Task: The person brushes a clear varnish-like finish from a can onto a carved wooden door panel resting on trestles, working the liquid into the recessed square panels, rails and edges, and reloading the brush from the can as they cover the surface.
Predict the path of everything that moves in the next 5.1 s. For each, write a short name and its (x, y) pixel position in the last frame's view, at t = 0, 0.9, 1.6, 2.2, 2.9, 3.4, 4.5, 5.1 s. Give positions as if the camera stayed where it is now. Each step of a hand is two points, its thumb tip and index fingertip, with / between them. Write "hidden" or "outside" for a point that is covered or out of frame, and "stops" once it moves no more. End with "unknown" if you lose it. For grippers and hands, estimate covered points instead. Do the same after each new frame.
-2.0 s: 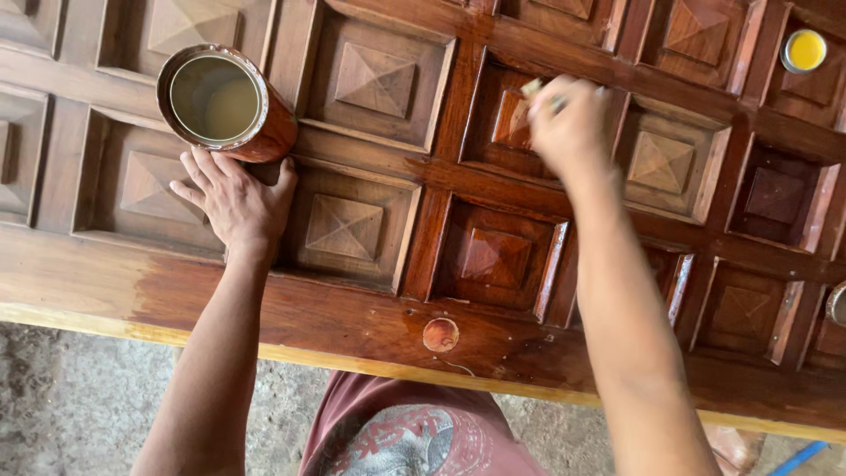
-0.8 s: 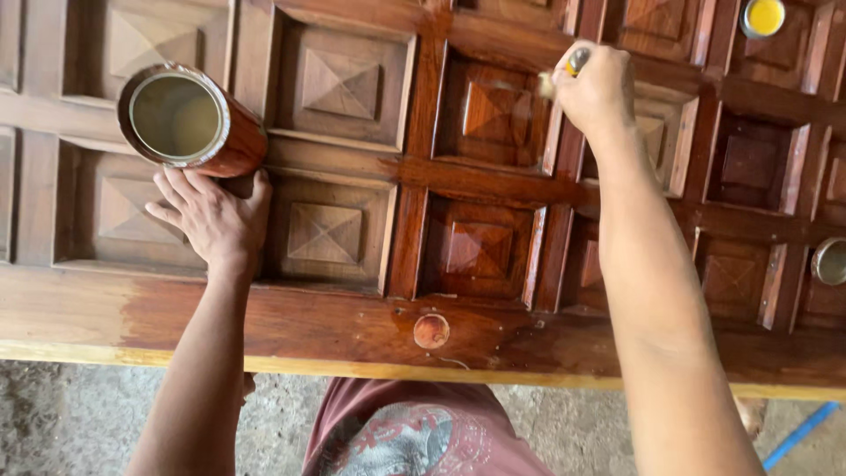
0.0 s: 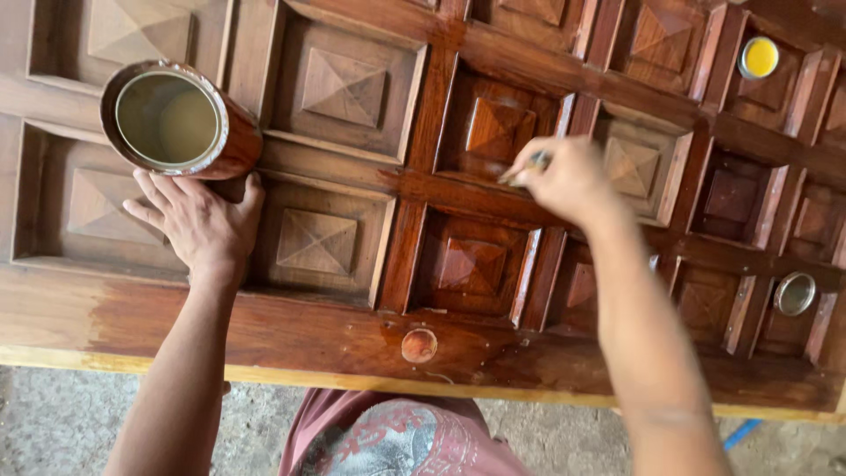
yellow-handled paintbrush: (524, 171) (511, 145) (483, 252) (594, 201) (634, 267) (622, 160) (637, 120) (606, 197)
left hand: (258, 180)/(165, 164) (253, 178)/(157, 162) (247, 182)/(165, 165) (246, 180)/(169, 168) (332, 207)/(282, 196) (324, 198)/(279, 195) stops
right hand: (522, 174)/(522, 170) (515, 162)/(511, 156) (484, 265)/(480, 257) (593, 190)/(588, 216) (631, 268)/(632, 264) (613, 153)/(613, 152) (631, 127)/(629, 128) (609, 210)/(604, 208)

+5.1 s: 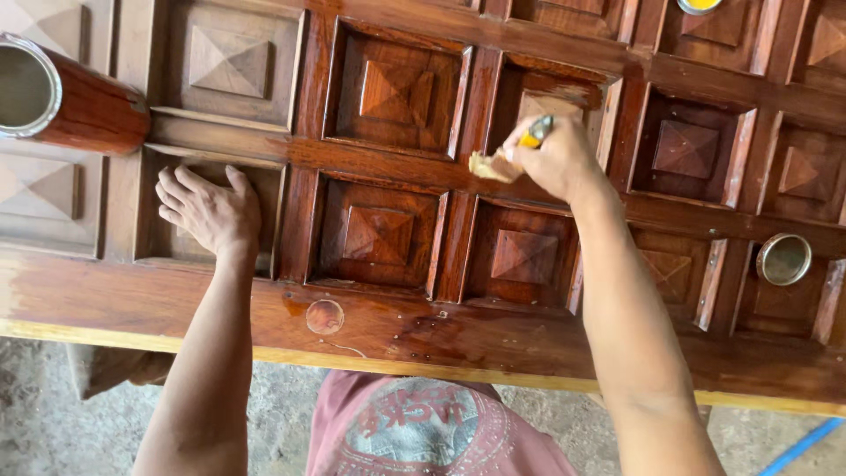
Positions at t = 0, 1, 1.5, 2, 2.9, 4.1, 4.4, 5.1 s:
open red-brown varnish can: (63, 99) (69, 91) (65, 93) (225, 226) (405, 302) (373, 326) (379, 330) (368, 334)
yellow-handled paintbrush: (513, 149) (453, 136) (413, 59) (461, 205) (505, 288) (601, 150) (545, 139) (555, 199)
left hand: (231, 168)/(178, 164) (132, 127)/outside (110, 109)/(2, 96) (260, 255)/(146, 217) (436, 342)/(345, 304) (423, 357)/(334, 319) (425, 363)/(344, 323) (424, 363)/(333, 328)
right hand: (517, 164)/(513, 163) (450, 142)/(446, 144) (409, 69)/(408, 76) (443, 202)/(453, 184) (508, 285)/(505, 268) (590, 145)/(588, 150) (542, 138)/(550, 142) (548, 201)/(547, 198)

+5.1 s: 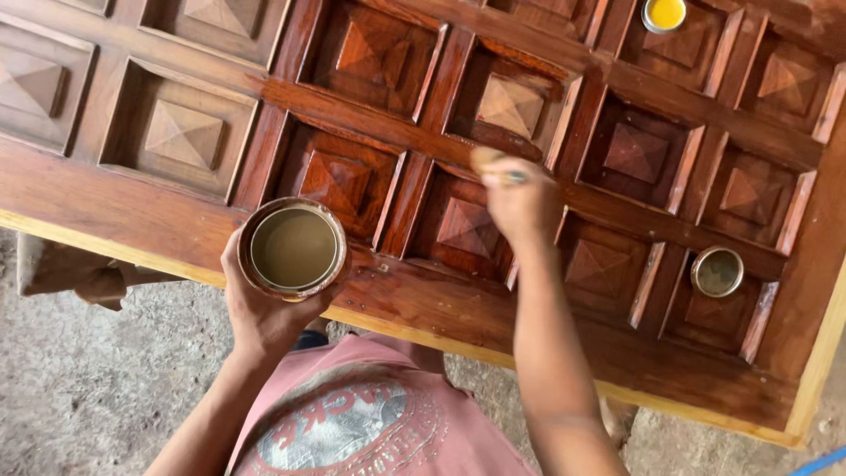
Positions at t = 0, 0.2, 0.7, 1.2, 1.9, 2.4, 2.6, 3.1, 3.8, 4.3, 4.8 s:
yellow-handled paintbrush: (500, 171) (464, 156) (533, 90) (479, 93) (550, 125) (547, 130) (581, 67) (522, 92) (572, 61) (522, 59) (480, 99)
left hand: (338, 281)/(253, 224) (349, 280)/(267, 226) (340, 284)/(259, 226) (338, 288)/(263, 229) (328, 297)/(244, 240) (340, 298)/(260, 238) (343, 296)/(263, 238) (340, 288)/(260, 232) (327, 283)/(243, 228) (330, 277)/(241, 224) (336, 275)/(246, 226)
right hand: (493, 172)/(492, 169) (471, 166)/(466, 167) (531, 85)/(527, 93) (477, 84)/(477, 95) (547, 117)/(544, 118) (546, 133)/(551, 139) (577, 63)/(581, 69) (529, 105)/(534, 97) (551, 69)/(550, 61) (530, 58)/(533, 49) (473, 109)/(480, 102)

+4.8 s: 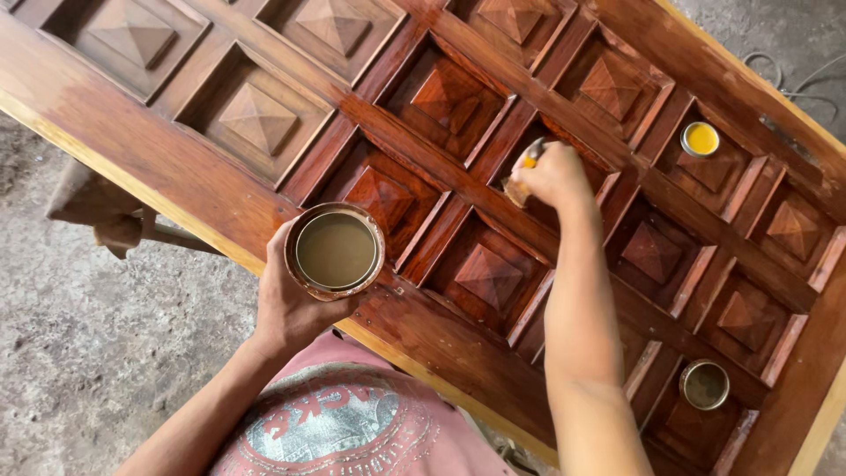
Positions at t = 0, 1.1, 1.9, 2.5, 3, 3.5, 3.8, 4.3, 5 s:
open red-brown varnish can: (334, 251) (396, 230) (418, 253) (398, 257) (324, 239) (143, 251) (55, 267) outside outside
yellow-handled paintbrush: (526, 169) (581, 143) (642, 174) (597, 177) (532, 195) (409, 245) (11, 276) outside (23, 99)
left hand: (365, 289)/(302, 221) (413, 277)/(375, 188) (425, 299)/(395, 216) (410, 299)/(373, 216) (354, 279)/(289, 206) (194, 283)/(89, 228) (108, 300)/outside outside outside
right hand: (518, 176)/(525, 172) (590, 137)/(593, 142) (635, 183)/(634, 175) (595, 179)/(595, 170) (526, 195)/(527, 188) (402, 243)/(409, 234) (10, 283)/(2, 265) outside (24, 88)/(36, 82)

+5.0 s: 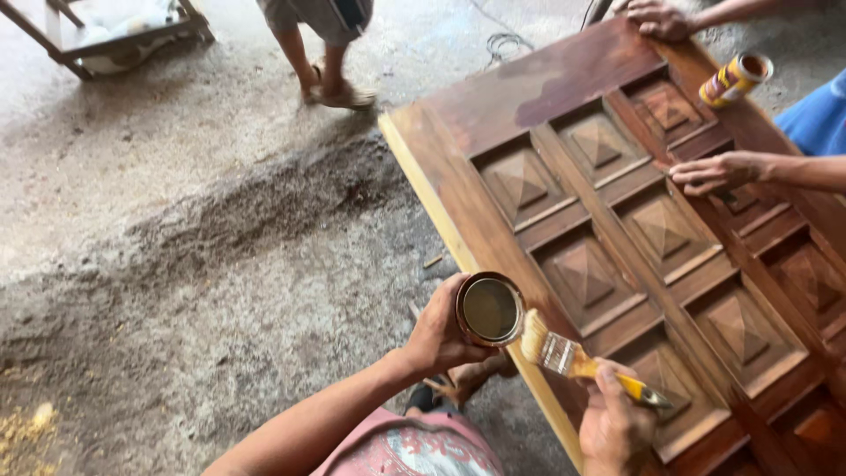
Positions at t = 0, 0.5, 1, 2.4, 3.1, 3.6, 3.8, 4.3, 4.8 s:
open red-brown varnish can: (489, 311) (433, 225) (358, 150) (309, 131) (298, 128) (310, 136) (317, 131) (324, 136) (363, 165)
yellow-handled paintbrush: (590, 369) (585, 358) (509, 269) (415, 97) (420, 174) (440, 239) (491, 332) (425, 198) (447, 248)
left hand: (495, 348)/(470, 275) (441, 264)/(417, 196) (356, 184)/(351, 123) (312, 160)/(299, 105) (304, 156)/(286, 103) (316, 164)/(304, 114) (322, 159)/(314, 109) (327, 166)/(323, 115) (353, 196)/(361, 140)
right hand: (611, 373)/(607, 363) (592, 353)/(594, 351) (506, 262)/(510, 269) (407, 104)/(408, 99) (415, 171)/(418, 166) (438, 238)/(444, 236) (494, 322)/(498, 323) (430, 202)/(434, 200) (462, 250)/(451, 262)

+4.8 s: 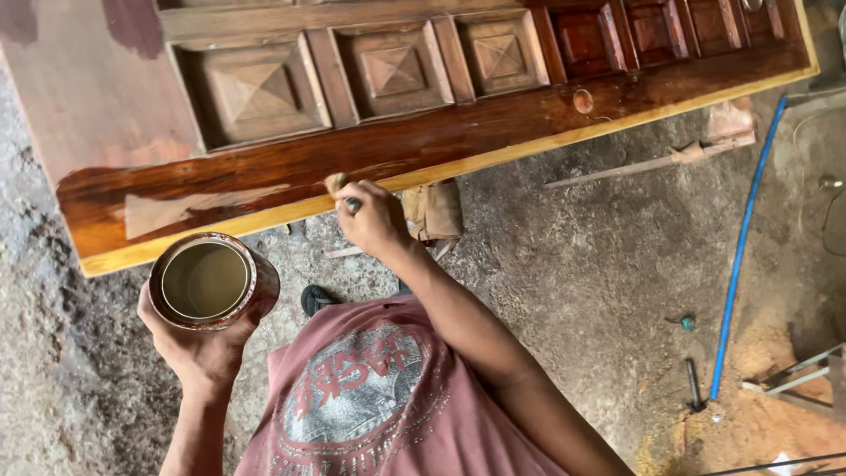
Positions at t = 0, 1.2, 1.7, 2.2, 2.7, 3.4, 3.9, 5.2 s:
open red-brown varnish can: (211, 282) (370, 312) (240, 385) (123, 440) (105, 459) outside outside (149, 461)
yellow-handled paintbrush: (345, 194) (357, 165) (361, 148) (275, 163) (153, 216) (222, 263) (327, 236) (182, 277)
left hand: (261, 299)/(162, 280) (409, 305)/(332, 321) (289, 374)/(186, 410) (184, 423)/(58, 467) (163, 438)/outside (175, 475)/outside (185, 456)/outside (200, 432)/outside
right hand: (353, 177)/(361, 195) (360, 160)/(360, 159) (335, 144)/(344, 149) (236, 153)/(237, 157) (128, 221)/(126, 219) (238, 310)/(234, 291) (326, 279)/(323, 259) (176, 296)/(186, 292)

